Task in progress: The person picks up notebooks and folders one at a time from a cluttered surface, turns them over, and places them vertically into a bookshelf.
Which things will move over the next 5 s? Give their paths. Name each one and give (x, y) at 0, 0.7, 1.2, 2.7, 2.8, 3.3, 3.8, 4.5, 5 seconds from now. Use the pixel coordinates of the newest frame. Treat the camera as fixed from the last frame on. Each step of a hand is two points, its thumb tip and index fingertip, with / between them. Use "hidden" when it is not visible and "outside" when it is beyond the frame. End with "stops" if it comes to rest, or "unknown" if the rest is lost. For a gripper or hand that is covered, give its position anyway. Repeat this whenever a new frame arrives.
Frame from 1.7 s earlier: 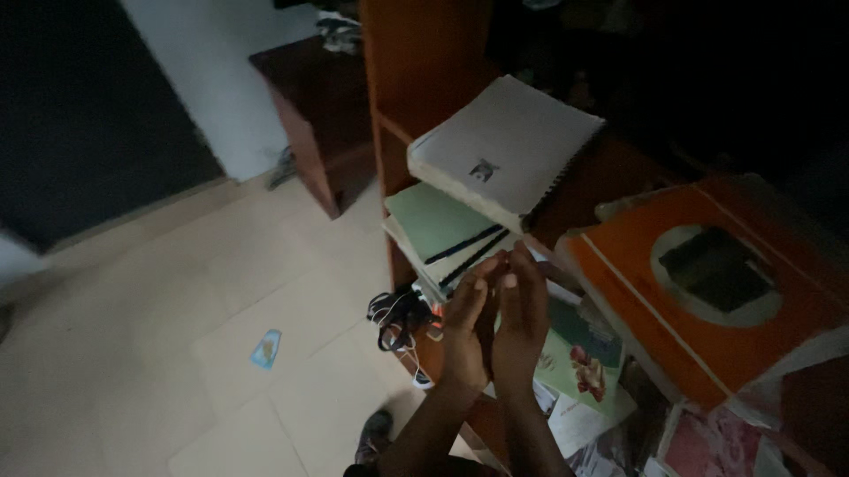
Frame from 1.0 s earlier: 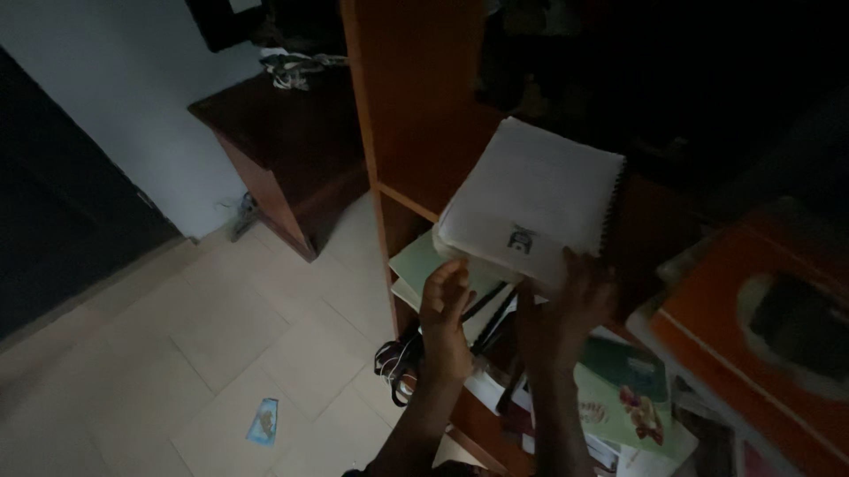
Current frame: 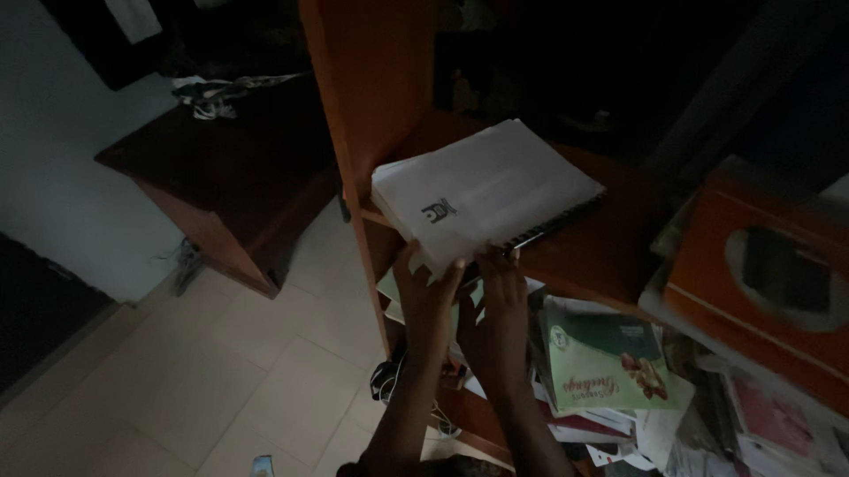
white spiral-bound notebook: (486, 195) (459, 247) (443, 273) outside outside outside outside outside outside
left hand: (457, 267)/(416, 245) (387, 307)/(374, 283) (403, 304)/(394, 274) outside outside outside outside outside outside
right hand: (468, 294)/(481, 251) (510, 298)/(519, 265) (509, 323)/(514, 301) outside outside outside outside outside outside

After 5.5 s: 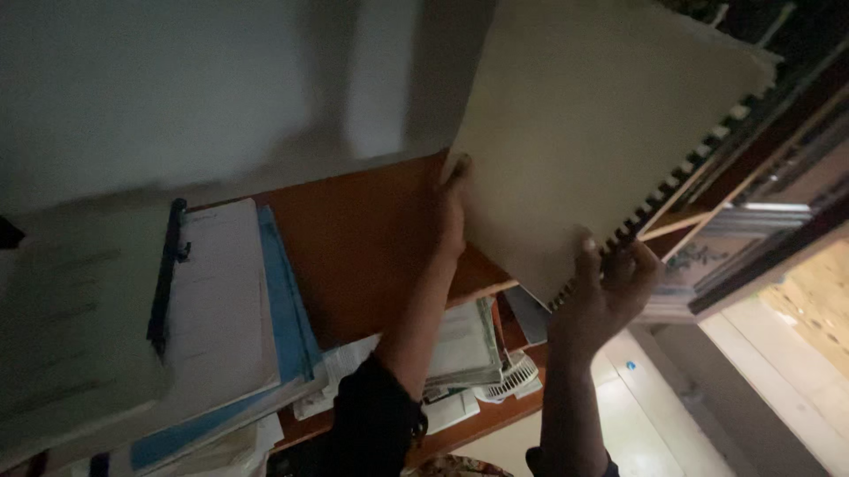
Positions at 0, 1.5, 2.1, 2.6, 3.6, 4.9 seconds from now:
white spiral-bound notebook: (597, 139) (532, 112) (530, 119) (538, 120) (539, 119) (540, 126)
left hand: (469, 156)/(463, 151) (469, 112)/(457, 109) (474, 117)/(465, 113) (478, 117)/(470, 114) (477, 124)/(472, 118) (531, 231)/(535, 222)
right hand: (589, 245)/(618, 244) (534, 178)/(568, 154) (525, 207)/(557, 162) (518, 220)/(548, 186) (511, 228)/(545, 195) (544, 245)/(556, 218)

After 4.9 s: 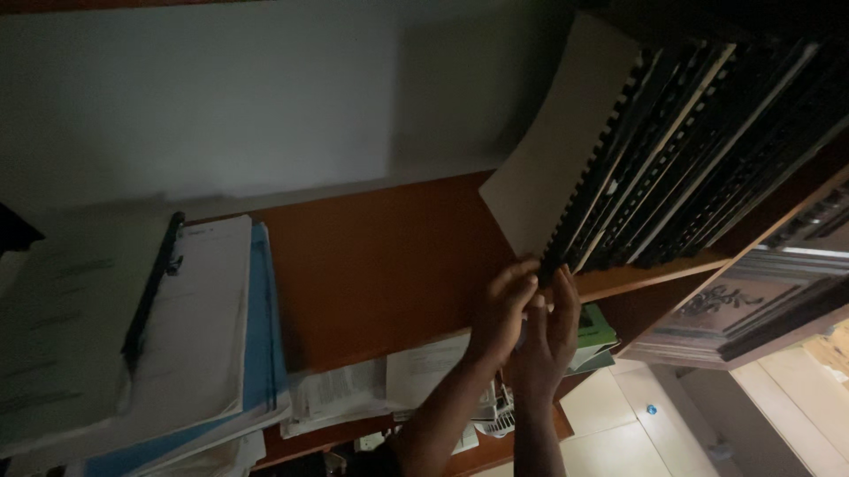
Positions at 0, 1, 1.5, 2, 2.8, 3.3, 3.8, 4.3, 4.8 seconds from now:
left hand: (531, 280)/(538, 268) (350, 448)/(389, 407) outside outside outside outside outside outside outside
right hand: (541, 299)/(556, 270) (441, 468)/(435, 396) outside outside outside outside outside outside outside

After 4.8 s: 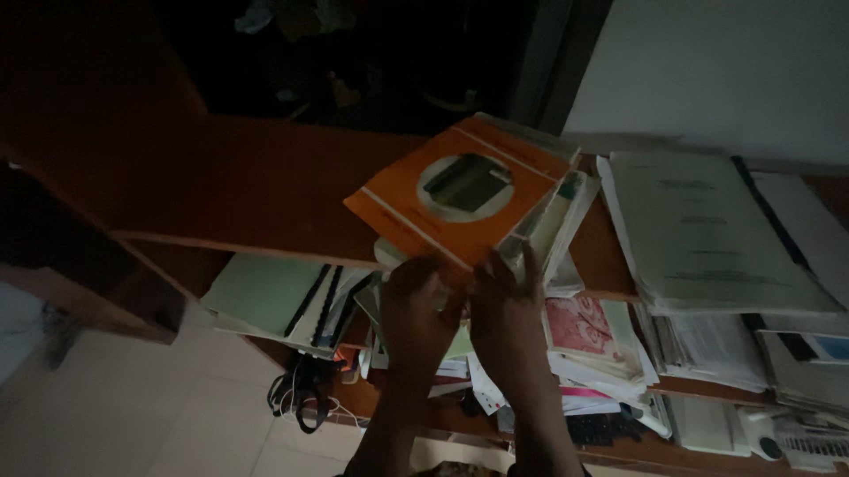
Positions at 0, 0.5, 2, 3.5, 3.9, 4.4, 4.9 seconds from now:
orange book with oval picture: (460, 192) (368, 182) (361, 177) stops
grey book with oval picture: hidden (512, 179) (554, 198) (513, 269) (507, 273) (508, 301) (538, 384)
left hand: (464, 287)/(445, 272) (388, 267)/(389, 248) (482, 241)/(465, 226) (406, 263)/(383, 252) (395, 268)/(377, 259) (378, 294)/(368, 273) (460, 395)/(426, 355)
right hand: (477, 300)/(473, 290) (437, 278)/(425, 258) (607, 274)/(612, 258) (570, 321)/(575, 300) (597, 300)/(601, 279) (603, 356)/(618, 331) (655, 450)/(666, 434)

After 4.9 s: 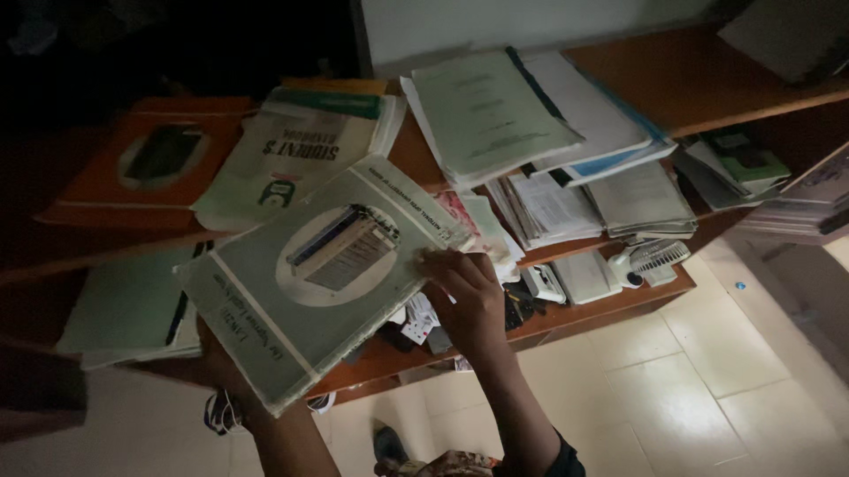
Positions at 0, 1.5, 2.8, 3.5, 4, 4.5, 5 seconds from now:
grey book with oval picture: (329, 272) (306, 196) stops
pale green folder with dark spine: (488, 117) (488, 117) (480, 117) (481, 122) (520, 139) (575, 192) (616, 222)
left hand: (243, 300)/(202, 280) (384, 333)/(396, 289) (495, 221)/(495, 197) (483, 193)/(489, 173) (528, 194)/(536, 177) (616, 254)/(632, 235) (670, 297)/(697, 283)
right hand: (427, 284)/(422, 267) (496, 181)/(497, 164) (518, 188)/(531, 163) (528, 182)/(536, 160) (597, 176)/(617, 140) (667, 204)/(682, 171) (706, 224)/(714, 196)

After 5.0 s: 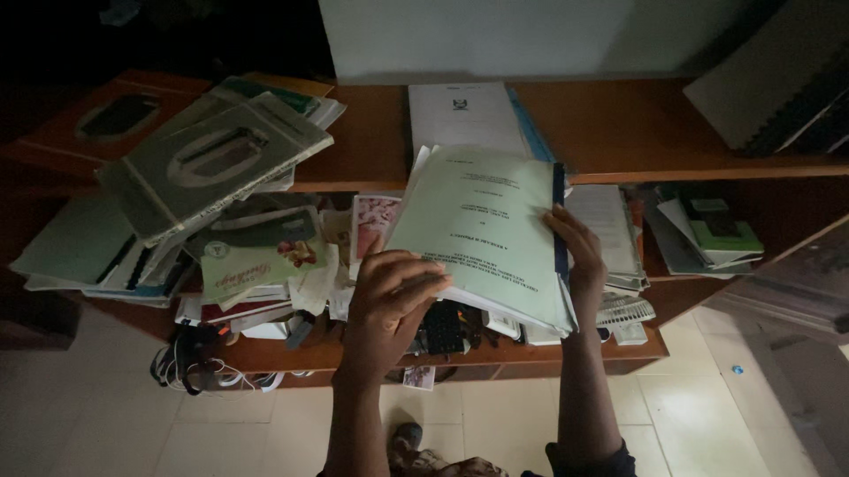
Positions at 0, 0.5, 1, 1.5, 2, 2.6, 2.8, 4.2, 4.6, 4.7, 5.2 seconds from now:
pale green folder with dark spine: (488, 236) (482, 236) (592, 256) (689, 293) (779, 328) (834, 195) (844, 138) (773, 21) (746, 23) (740, 21) outside
left hand: (441, 293)/(448, 278) (411, 265)/(350, 216) (505, 220)/(484, 201) (614, 289)/(605, 254) (675, 292)/(652, 258) (726, 192)/(700, 155) (726, 143)/(695, 118) (688, 56)/(671, 53) (697, 45)/(667, 43) (697, 46)/(663, 48) (756, 55)/(716, 56)
right hand: (536, 244)/(549, 219) (584, 230)/(586, 222) (693, 281)/(687, 297) (760, 330)/(770, 337) outside outside outside (817, 82)/outside (785, 92)/(823, 57) (783, 91)/(825, 55) (774, 79)/(783, 54)

